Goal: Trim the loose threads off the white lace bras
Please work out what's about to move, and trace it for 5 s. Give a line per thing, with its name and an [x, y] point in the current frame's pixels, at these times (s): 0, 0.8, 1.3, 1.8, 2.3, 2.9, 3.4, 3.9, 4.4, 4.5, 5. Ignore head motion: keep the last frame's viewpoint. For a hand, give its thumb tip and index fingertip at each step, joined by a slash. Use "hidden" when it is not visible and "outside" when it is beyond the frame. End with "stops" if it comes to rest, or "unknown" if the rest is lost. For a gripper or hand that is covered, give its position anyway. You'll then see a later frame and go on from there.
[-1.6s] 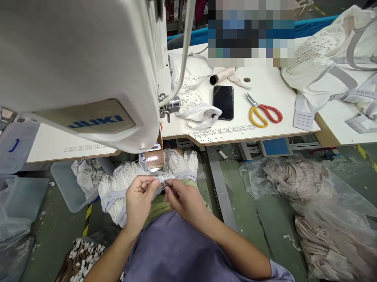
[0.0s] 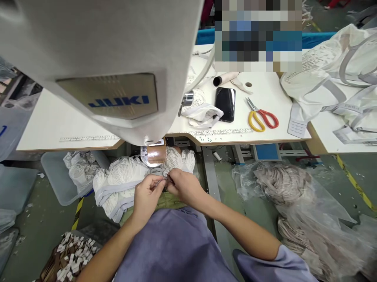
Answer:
pink thread snips: [170, 180] [245, 135] [237, 117] [244, 122] stops
white lace bra: [163, 179] [157, 181] [158, 186] [259, 281] [170, 211] [172, 186] [164, 172] [159, 188] [160, 188] [161, 186] [165, 168]
left hand: [163, 179]/[161, 178] [154, 175]/[149, 174] [156, 171]/[156, 173] [275, 273]/outside [174, 185]/[175, 188] [166, 171]/[168, 186] [152, 163]/[155, 156] [147, 160]/[155, 154] [147, 163]/[155, 151] [148, 164]/[154, 152] [145, 162]/[149, 154]
right hand: [171, 182]/[172, 183] [240, 136]/[238, 136] [233, 119]/[239, 111] [252, 281]/[227, 248] [180, 195]/[175, 195] [176, 164]/[179, 173] [161, 136]/[166, 141] [158, 134]/[162, 142] [158, 134]/[162, 141] [157, 133]/[160, 140] [159, 132]/[159, 133]

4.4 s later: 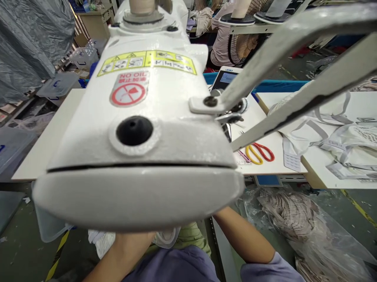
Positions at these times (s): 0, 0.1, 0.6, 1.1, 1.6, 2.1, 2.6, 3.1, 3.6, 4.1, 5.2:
white lace bra: [167, 237] [168, 235] [172, 211] [174, 211] [172, 213] [166, 231] [178, 239] [181, 236] [180, 218] [179, 209] [123, 213]
left hand: [154, 205]/[162, 190] [154, 205]/[161, 191] [152, 204]/[157, 196] [157, 206]/[164, 199] [151, 209]/[158, 202] [159, 230]/[157, 215] [153, 236]/[160, 240] [156, 250]/[160, 260] unknown
right hand: [163, 170]/[167, 177] [163, 169]/[166, 176] [166, 170]/[165, 170] [170, 169]/[169, 170] [171, 172]/[171, 171] [177, 222]/[175, 221] [176, 266]/[171, 271] [183, 260]/[177, 252] unknown

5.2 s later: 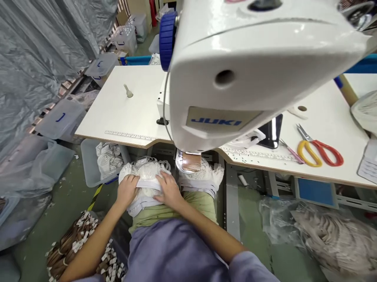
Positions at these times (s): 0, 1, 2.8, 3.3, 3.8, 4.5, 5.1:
white lace bra: [147, 177] [146, 186] hidden hidden hidden hidden hidden
stack of white lace bras: [144, 196] [139, 201] [121, 194] [132, 197] [143, 200] stops
white lace bra: hidden hidden hidden hidden [155, 188] [166, 188] [164, 186]
left hand: [136, 185]/[140, 178] [122, 207]/[126, 195] [76, 192]/[91, 177] unknown
right hand: [158, 195]/[158, 176] [170, 186]/[161, 184] [157, 194]/[155, 200] unknown

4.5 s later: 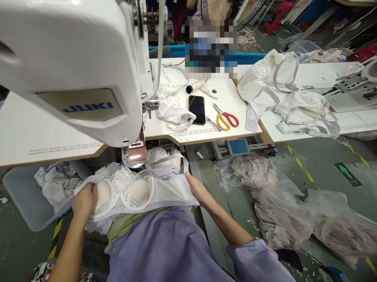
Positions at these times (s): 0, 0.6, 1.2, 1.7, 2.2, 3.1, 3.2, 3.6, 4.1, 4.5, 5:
white lace bra: [130, 192] [127, 191] [118, 195] [112, 195] [112, 193] [116, 190] [116, 191] [114, 190] stops
left hand: [96, 185]/[92, 185] [86, 194]/[80, 197] [164, 199]/[169, 188] [150, 185]/[154, 189] [151, 185]/[154, 182] [152, 181]/[154, 179] [152, 182]/[154, 180] [150, 183]/[153, 182] stops
right hand: [185, 171]/[179, 183] [197, 169]/[175, 181] [168, 175]/[178, 194] [159, 186]/[160, 179] [157, 185]/[153, 185] [162, 182]/[161, 186] [170, 174]/[170, 178] [197, 142]/[198, 145] [198, 139]/[199, 136] [158, 187]/[149, 180] [162, 185]/[151, 179]

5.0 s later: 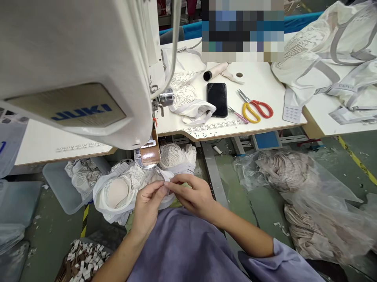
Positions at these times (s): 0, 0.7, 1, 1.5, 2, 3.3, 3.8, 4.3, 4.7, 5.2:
red and yellow scissors: [254, 107] [254, 107] [249, 105] [253, 106] [276, 175] [191, 199] [193, 200] [191, 202] [212, 185] [252, 102]
white lace bra: [128, 189] [125, 192] [126, 191] [126, 191] [122, 190] [129, 191] [131, 191] [132, 189] [128, 192] [140, 188]
left hand: [165, 187]/[166, 181] [163, 187]/[166, 183] [164, 187]/[166, 183] [164, 184]/[167, 185] [164, 181]/[166, 179] [164, 188]/[166, 185] [163, 192]/[165, 190] [165, 192]/[166, 191] [155, 187]/[154, 189] [127, 188]/[126, 185]
right hand: [177, 187]/[165, 183] [243, 121]/[247, 115] [240, 114]/[244, 110] [249, 110]/[258, 102] [249, 191]/[247, 162] [181, 200]/[175, 180] [184, 202]/[175, 182] [184, 205]/[175, 184] [201, 182]/[198, 167] [254, 105]/[257, 99]

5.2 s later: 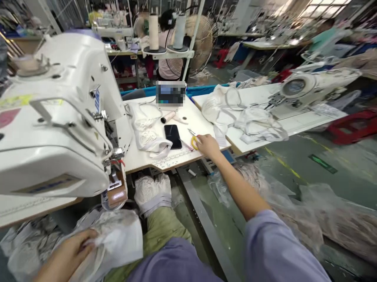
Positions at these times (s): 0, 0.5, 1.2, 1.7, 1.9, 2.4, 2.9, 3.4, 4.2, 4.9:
pink thread snips: [187, 146] [189, 160] [129, 227] [129, 225] [130, 225] [139, 222] [133, 225] [149, 203] [201, 155] [166, 159]
white lace bra: [112, 239] [84, 255] [78, 256] [82, 253] [82, 252] [84, 252] [86, 250] [87, 253] [87, 257] hidden
left hand: [96, 243]/[96, 239] [107, 219]/[106, 218] [120, 224]/[117, 221] [120, 223]/[119, 220] [122, 224]/[121, 222] [123, 225]/[122, 224] [127, 229]/[127, 222] [120, 224]/[122, 224] [112, 226]/[115, 226] [180, 264]/[203, 272]
right hand: [197, 142]/[198, 137] [187, 156]/[187, 158] [127, 230]/[131, 239] [128, 226]/[133, 235] [128, 226]/[135, 236] [138, 223]/[141, 225] [137, 224]/[135, 222] [148, 210]/[151, 211] [198, 154]/[199, 156] outside

